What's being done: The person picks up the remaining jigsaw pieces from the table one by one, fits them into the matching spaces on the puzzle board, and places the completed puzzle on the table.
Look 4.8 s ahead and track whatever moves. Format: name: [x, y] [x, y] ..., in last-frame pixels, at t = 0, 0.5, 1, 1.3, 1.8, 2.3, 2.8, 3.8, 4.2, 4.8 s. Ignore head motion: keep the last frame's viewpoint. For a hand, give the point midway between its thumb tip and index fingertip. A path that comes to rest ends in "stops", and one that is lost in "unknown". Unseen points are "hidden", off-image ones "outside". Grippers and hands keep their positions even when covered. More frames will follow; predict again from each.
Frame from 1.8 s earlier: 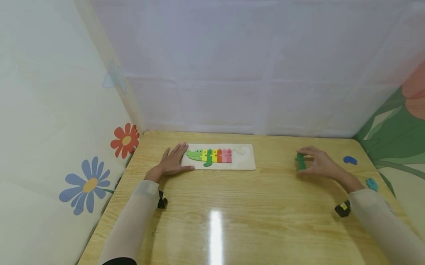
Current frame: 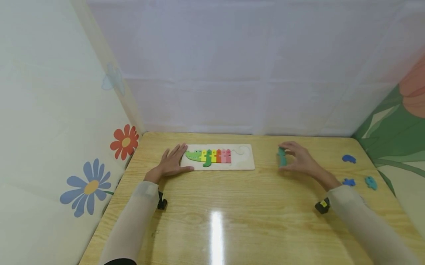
dark green crocodile leg puzzle piece: [282, 158] [276, 158] [268, 156] [264, 156] [257, 156] [252, 156] [248, 155] [240, 156] [237, 157] [234, 157]
right hand: [271, 158] [266, 157] [258, 156] [254, 156] [247, 156] [242, 156] [238, 156] [230, 158] [227, 159] [224, 159]

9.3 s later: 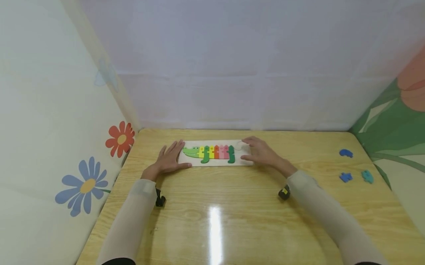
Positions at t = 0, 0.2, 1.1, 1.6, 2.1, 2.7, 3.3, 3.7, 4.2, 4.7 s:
right hand: [235, 149] [238, 149] [256, 152] [264, 154] [274, 156] [288, 157] [301, 160] [307, 164] [315, 167] [324, 170]

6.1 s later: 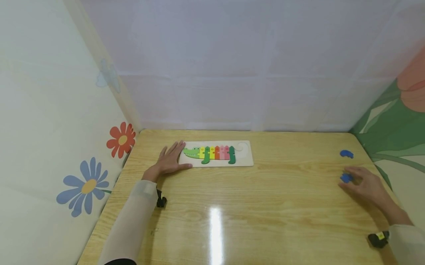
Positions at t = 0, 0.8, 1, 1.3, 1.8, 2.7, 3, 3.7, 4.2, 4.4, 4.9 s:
small blue tabbed puzzle piece: [346, 178] [346, 178] [346, 177] [346, 178] [344, 177] [336, 175] [331, 174] [323, 170] [317, 168] [314, 168] [303, 167]
right hand: [334, 176] [337, 177] [337, 177] [336, 177] [335, 178] [327, 176] [323, 174] [314, 171] [309, 169] [307, 168] [296, 167]

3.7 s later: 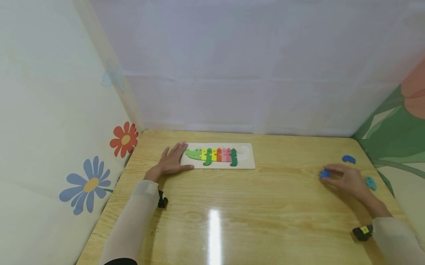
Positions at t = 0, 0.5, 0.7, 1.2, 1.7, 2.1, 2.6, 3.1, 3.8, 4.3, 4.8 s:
small blue tabbed puzzle piece: [325, 174] [319, 172] [316, 172] [305, 170] [293, 166] [288, 166] [283, 164] [276, 163] [268, 161] [262, 158] [253, 158]
right hand: [316, 175] [311, 173] [308, 172] [297, 171] [286, 167] [280, 166] [275, 165] [268, 163] [260, 161] [254, 159] [245, 158]

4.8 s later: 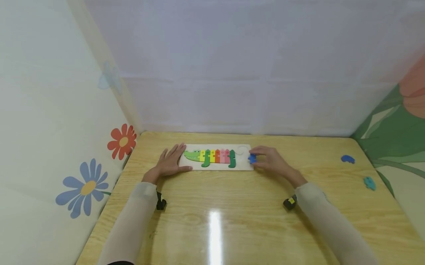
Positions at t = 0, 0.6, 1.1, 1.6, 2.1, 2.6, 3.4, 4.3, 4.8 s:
small blue tabbed puzzle piece: [252, 159] [246, 158] [243, 157] [240, 157] stops
right hand: [244, 159] [238, 158] [234, 157] stops

